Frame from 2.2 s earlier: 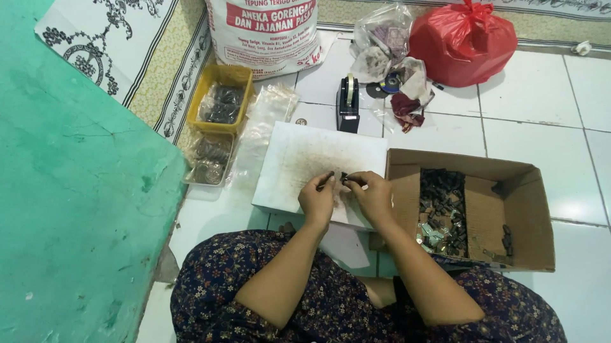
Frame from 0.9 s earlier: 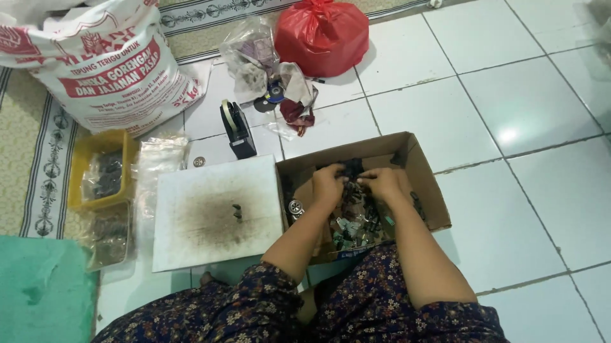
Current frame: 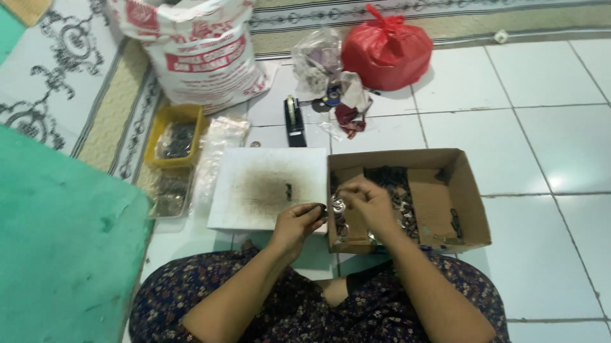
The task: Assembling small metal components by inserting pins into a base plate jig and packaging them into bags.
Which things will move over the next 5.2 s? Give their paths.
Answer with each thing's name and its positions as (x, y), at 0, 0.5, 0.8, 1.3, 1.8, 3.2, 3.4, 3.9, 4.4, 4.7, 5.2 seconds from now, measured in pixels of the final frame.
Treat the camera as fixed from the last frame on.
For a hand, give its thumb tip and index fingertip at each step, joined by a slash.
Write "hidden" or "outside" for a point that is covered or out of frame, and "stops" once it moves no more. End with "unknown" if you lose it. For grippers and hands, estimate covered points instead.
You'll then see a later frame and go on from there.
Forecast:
small dark metal hinge piece: (323, 210) (302, 218) (304, 212) (298, 194) (293, 172) (291, 187) stops
small dark metal hinge piece: hidden hidden hidden hidden hidden hidden hidden (382, 188) (377, 192) (377, 193) (337, 196)
left hand: (321, 210)/(320, 207) (302, 218)/(303, 217) (303, 212)/(304, 209) (296, 193)/(297, 192) (273, 170)/(272, 158) (380, 193)/(385, 192) (386, 193)/(388, 191) (383, 197)/(386, 183) (375, 197)/(378, 190) (375, 199)/(378, 194) (336, 201)/(335, 194)
right hand: (340, 195)/(341, 187) (306, 217)/(305, 216) (311, 215)/(310, 209) (300, 195)/(302, 190) (298, 174)/(299, 168) (403, 194)/(404, 188) (402, 194)/(402, 191) (391, 194)/(392, 189) (383, 191)/(383, 188) (381, 189)/(380, 188) (355, 189)/(354, 185)

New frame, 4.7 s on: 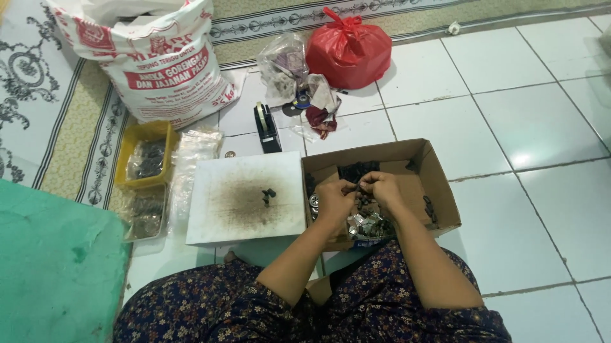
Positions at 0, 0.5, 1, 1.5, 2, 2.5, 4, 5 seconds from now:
small dark metal hinge piece: (357, 188) (315, 196) (281, 210) (287, 217) (285, 210) (267, 187) (262, 182) (262, 182)
left hand: (354, 195)/(356, 189) (314, 201)/(313, 194) (280, 215)/(281, 209) (283, 222)/(284, 216) (280, 213)/(279, 208) (263, 191)/(261, 186) (355, 198)/(354, 197) (365, 179)/(364, 176)
right hand: (360, 184)/(359, 183) (331, 187)/(330, 183) (282, 206)/(285, 205) (293, 218)/(292, 215) (287, 210)/(288, 207) (269, 189)/(270, 184) (377, 191)/(383, 190) (369, 174)/(369, 173)

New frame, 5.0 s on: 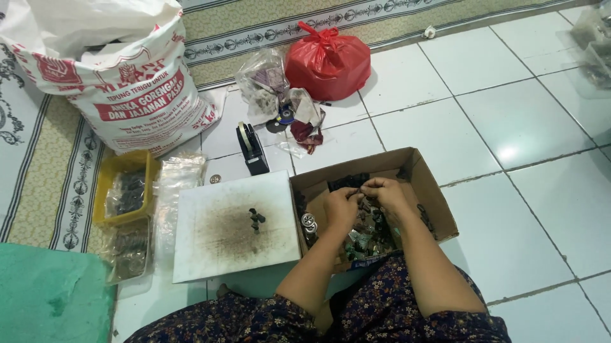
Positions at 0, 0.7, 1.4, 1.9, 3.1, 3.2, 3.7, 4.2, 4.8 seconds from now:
small dark metal hinge piece: (360, 191) (307, 221) (274, 241) (285, 250) (252, 195) (251, 199) stops
left hand: (358, 195)/(356, 192) (310, 223)/(307, 218) (280, 240)/(283, 236) (288, 248)/(289, 244) (240, 195)/(240, 183) (240, 195)/(242, 182) (265, 190)/(260, 180) (351, 206)/(352, 206) (356, 200)/(349, 193)
right hand: (361, 189)/(362, 187) (331, 199)/(336, 183) (285, 238)/(279, 232) (297, 247)/(295, 239) (264, 195)/(263, 189) (265, 196)/(263, 191) (319, 179)/(313, 170) (364, 199)/(364, 196) (353, 192)/(355, 187)

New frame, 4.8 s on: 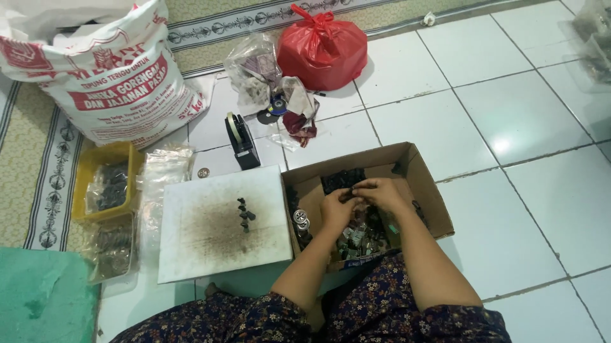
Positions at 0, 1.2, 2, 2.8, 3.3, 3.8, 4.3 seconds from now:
small dark metal hinge piece: (350, 193) (318, 224) (261, 244) (280, 252) (245, 210) (240, 191) hidden
left hand: (359, 203)/(351, 195) (319, 225)/(320, 218) (274, 239)/(277, 234) (286, 244)/(290, 241) (255, 203)/(256, 202) (236, 191)/(239, 176) (240, 188)/(235, 174)
right hand: (355, 194)/(357, 188) (366, 180)/(369, 173) (278, 233)/(277, 228) (293, 250)/(294, 240) (263, 208)/(264, 197) (260, 187)/(258, 183) (328, 167)/(323, 159)

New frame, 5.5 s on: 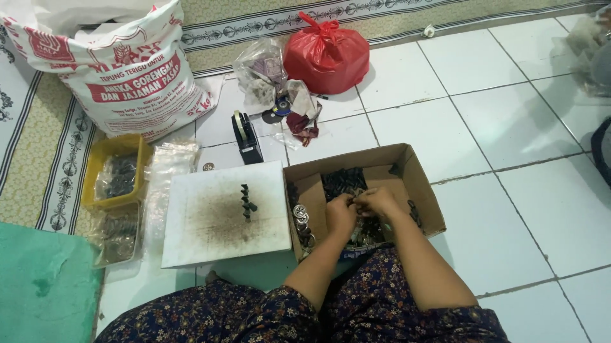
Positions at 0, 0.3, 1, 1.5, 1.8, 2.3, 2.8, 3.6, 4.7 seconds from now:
small dark metal hinge piece: (353, 200) (360, 198) (347, 208) (322, 212) (303, 229) (292, 247) (293, 243) (283, 244) (233, 213)
left hand: (352, 206)/(350, 199) (360, 207)/(357, 195) (349, 213)/(346, 206) (322, 214)/(321, 206) (302, 230)/(303, 222) (290, 246)/(289, 239) (292, 247)/(291, 238) (285, 243)/(283, 236) (220, 213)/(219, 198)
right hand: (358, 203)/(360, 200) (363, 200)/(365, 197) (395, 183)/(397, 179) (326, 208)/(329, 200) (311, 225)/(310, 220) (299, 248)/(298, 241) (301, 242)/(301, 234) (290, 239)/(290, 235) (250, 207)/(247, 202)

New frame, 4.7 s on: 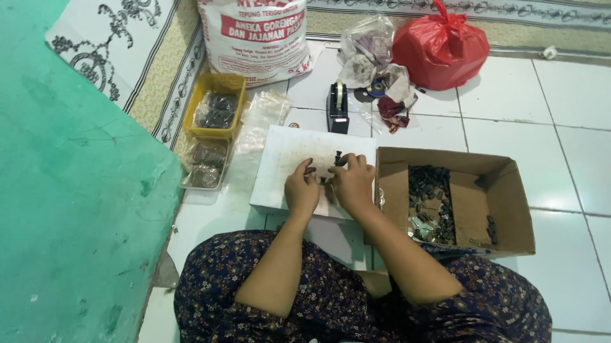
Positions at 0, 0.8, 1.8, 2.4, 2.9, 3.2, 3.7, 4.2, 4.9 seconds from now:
small dark metal hinge piece: hidden hidden (416, 202) (426, 199) (429, 201) (420, 202) (407, 205) (412, 208) (420, 209)
left hand: (311, 176)/(311, 162) (414, 218)/(414, 215) (417, 205)/(410, 197) (430, 207)/(424, 199) (432, 207)/(432, 202) (421, 209)/(416, 202) (409, 208)/(400, 201) (412, 210)/(406, 204) (417, 213)/(411, 207)
right hand: (334, 179)/(332, 173) (428, 209)/(428, 206) (425, 205)/(428, 198) (430, 204)/(432, 198) (431, 204)/(431, 200) (426, 219)/(424, 210) (423, 202)/(424, 207) (432, 206)/(428, 202) (428, 207)/(426, 202)

